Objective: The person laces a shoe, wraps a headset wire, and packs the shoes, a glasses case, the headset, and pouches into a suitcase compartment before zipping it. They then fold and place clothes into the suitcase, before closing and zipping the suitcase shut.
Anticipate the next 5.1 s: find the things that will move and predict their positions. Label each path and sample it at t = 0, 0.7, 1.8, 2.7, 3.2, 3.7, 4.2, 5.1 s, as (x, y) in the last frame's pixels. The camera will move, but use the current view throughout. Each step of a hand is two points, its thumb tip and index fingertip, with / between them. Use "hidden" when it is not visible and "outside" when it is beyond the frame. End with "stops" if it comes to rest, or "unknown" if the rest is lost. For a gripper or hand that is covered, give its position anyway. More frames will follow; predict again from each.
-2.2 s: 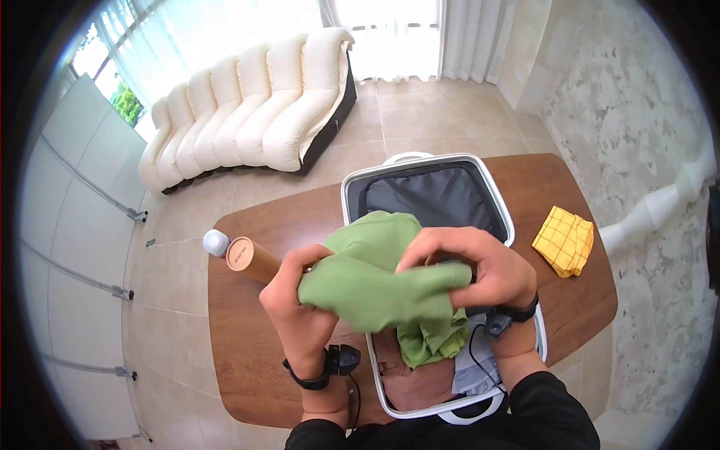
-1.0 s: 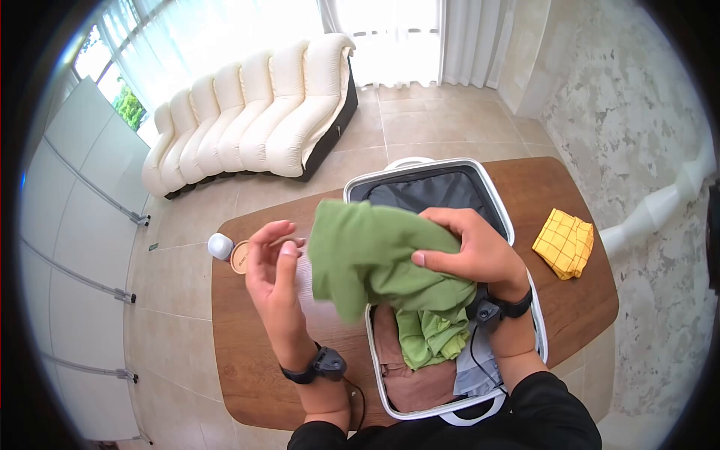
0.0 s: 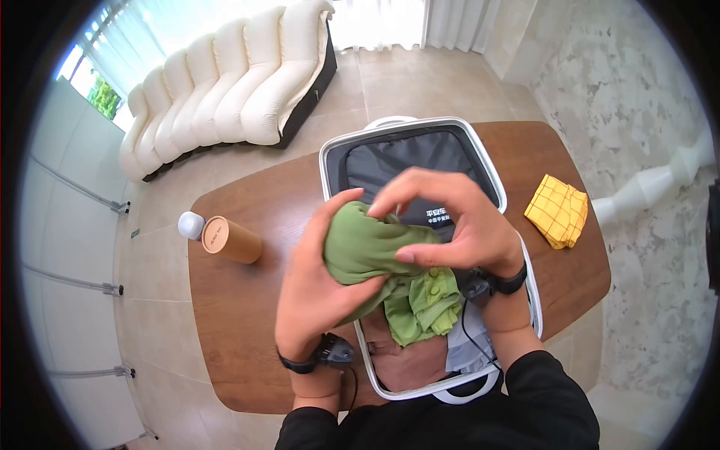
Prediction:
olive green garment: (375, 250) (400, 224) (470, 274) (472, 274) (475, 270) (440, 349) (417, 347) (402, 345)
left hand: (387, 274)/(359, 191) (373, 263)/(344, 191) (348, 260)/(337, 227) (356, 253)/(351, 229) (349, 257)/(346, 231) (360, 254)/(356, 230) (372, 345)/(373, 322) (394, 387)/(403, 358)
right hand: (403, 264)/(382, 207) (430, 249)/(395, 172) (465, 282)/(478, 249) (466, 291)/(491, 244) (481, 261)/(495, 241) (464, 339)/(474, 305) (435, 344)/(448, 311) (426, 372)/(419, 341)

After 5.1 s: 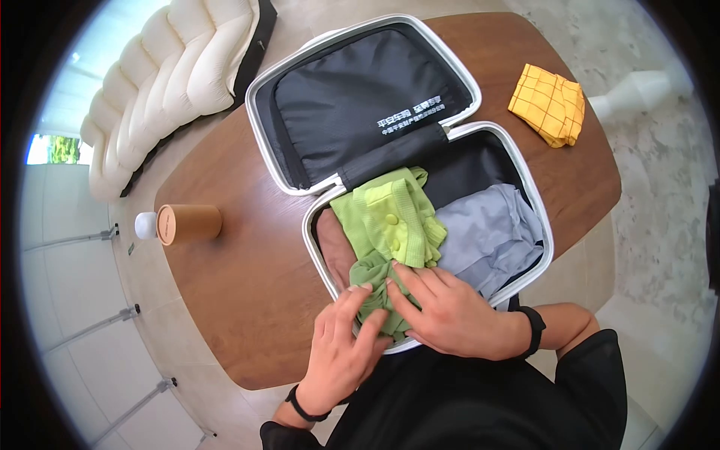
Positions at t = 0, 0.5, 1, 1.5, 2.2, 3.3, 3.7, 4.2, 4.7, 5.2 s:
olive green garment: (379, 292) (412, 295) (397, 303) stops
yellow checkered shirt: (548, 105) (548, 105) (545, 103) outside (163, 142) (216, 185) (210, 201) (198, 180) (207, 172) (235, 93)
left hand: (383, 343)/(381, 310) (396, 321)/(402, 268) (367, 340)/(344, 274) (293, 253)/(255, 199) (206, 186)/(203, 147) (233, 173)/(200, 144) (187, 263)/(178, 227) (203, 248)/(187, 215) (209, 183)/(197, 144) (260, 234)/(222, 167)
right hand: (416, 321)/(397, 285) (477, 281)/(465, 247) (554, 105)/(557, 108) outside (241, 214)/(212, 141) (234, 206)/(260, 169) (291, 164)/(257, 113) (291, 48)/(293, 31) (277, 66)/(296, 78) (334, 36)/(288, 25)

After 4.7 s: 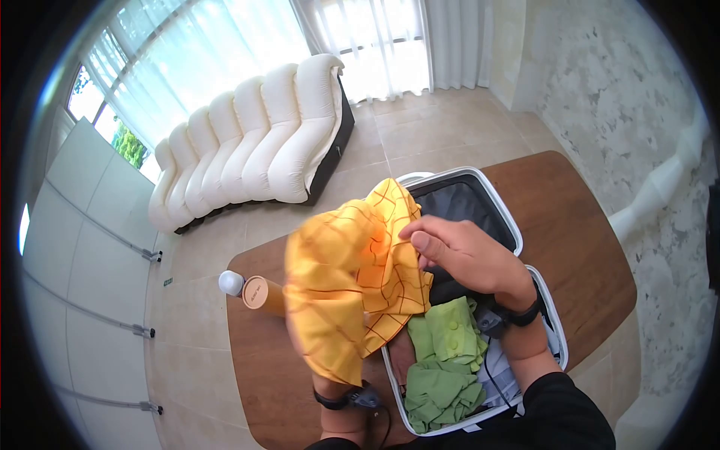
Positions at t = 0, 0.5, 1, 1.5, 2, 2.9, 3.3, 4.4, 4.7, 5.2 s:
yellow checkered shirt: (354, 279) (415, 256) (425, 258) (414, 262) (420, 295) (405, 290) (439, 282) (442, 230) (445, 243) (458, 239)
left hand: (350, 285)/(337, 253) (386, 326)/(377, 283) (433, 328)/(422, 285) (439, 340)/(432, 298) (379, 285)/(342, 230) (254, 247)/(230, 272) (153, 197)/(116, 240) (397, 332)/(374, 325) (358, 311)/(355, 316) (409, 295)/(382, 275)
right hand: (416, 231)/(414, 232) (458, 235)/(427, 209) (487, 184)/(480, 180) (429, 256)/(431, 231) (470, 277)/(448, 273) (486, 168)/(512, 157) (561, 43)/(603, 50) (438, 262)/(443, 245) (420, 316)/(415, 289) (404, 257)/(408, 257)

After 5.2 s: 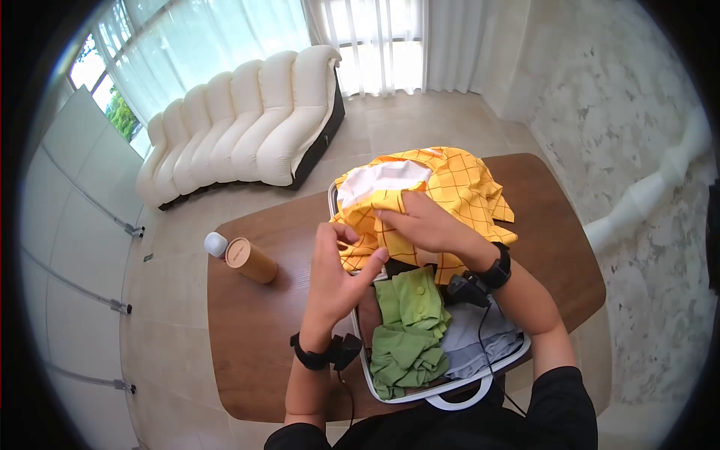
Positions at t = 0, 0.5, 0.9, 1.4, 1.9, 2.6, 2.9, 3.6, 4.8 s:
yellow checkered shirt: (425, 206) (418, 211) (419, 220) (421, 230) (426, 236) (425, 238) (431, 237) (425, 239) (414, 240)
left hand: (378, 248)/(357, 231) (383, 254)/(392, 256) (386, 274)/(394, 281) (369, 299)/(373, 320) (403, 300)/(383, 278) (416, 256)/(404, 269) (391, 236)/(395, 250) (422, 324)/(433, 308) (427, 335)/(438, 326)
right hand: (377, 218)/(381, 222) (412, 272)/(397, 243) (450, 291)/(453, 253) (501, 259)/(498, 244) (474, 305)/(461, 284) (462, 324)/(457, 312) (442, 259)/(438, 243) (385, 207)/(388, 186) (429, 141)/(428, 144)

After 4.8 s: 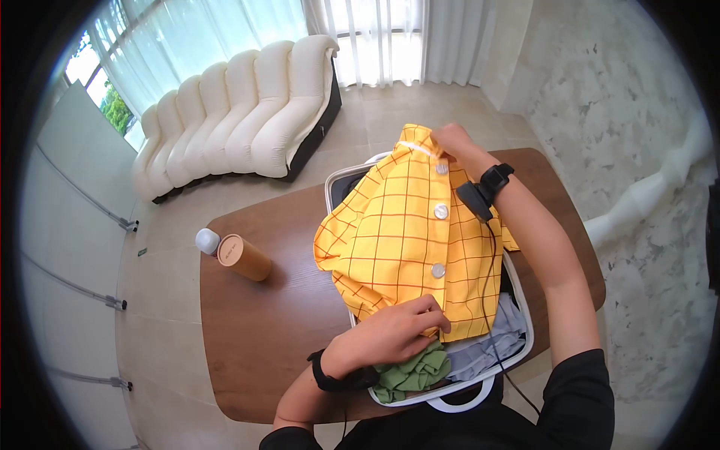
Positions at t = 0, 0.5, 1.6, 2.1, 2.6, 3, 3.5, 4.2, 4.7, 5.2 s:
yellow checkered shirt: (416, 238) (418, 241) (425, 241) (425, 243) (426, 244) (422, 248) (422, 248) (429, 249) stops
left hand: (430, 339)/(442, 330) (409, 328)/(416, 318) (368, 323)/(360, 308) (332, 331)/(329, 327) (325, 330)/(319, 326) (323, 334)/(317, 328) (323, 262)/(323, 263) (263, 228)/(275, 237) (293, 244)/(286, 249) (288, 262)/(284, 260)
right hand: (431, 134)/(430, 137) (441, 168)/(450, 159) (476, 347)/(478, 323) (476, 330)/(476, 317) (430, 321)/(420, 295) (452, 328)/(446, 323) (473, 332)/(472, 324) stops

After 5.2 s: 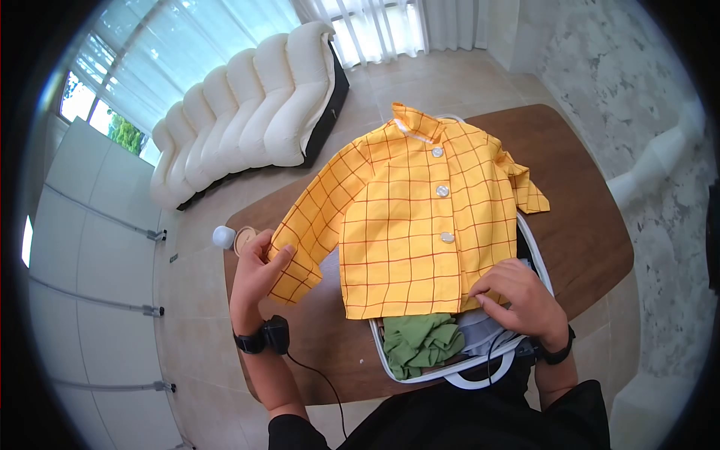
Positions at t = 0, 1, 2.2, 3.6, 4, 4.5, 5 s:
yellow checkered shirt: (426, 218) (438, 209) (433, 215) stops
left hand: (291, 246)/(289, 245) (441, 308)/(448, 287) (362, 243)/(357, 254) (355, 246)/(352, 257) stops
right hand: (483, 300)/(481, 294) (500, 269)/(498, 258) (406, 117)/(410, 112) (422, 105)/(424, 99) (438, 86)/(441, 85) (409, 112)/(430, 103) (411, 113)/(415, 115)

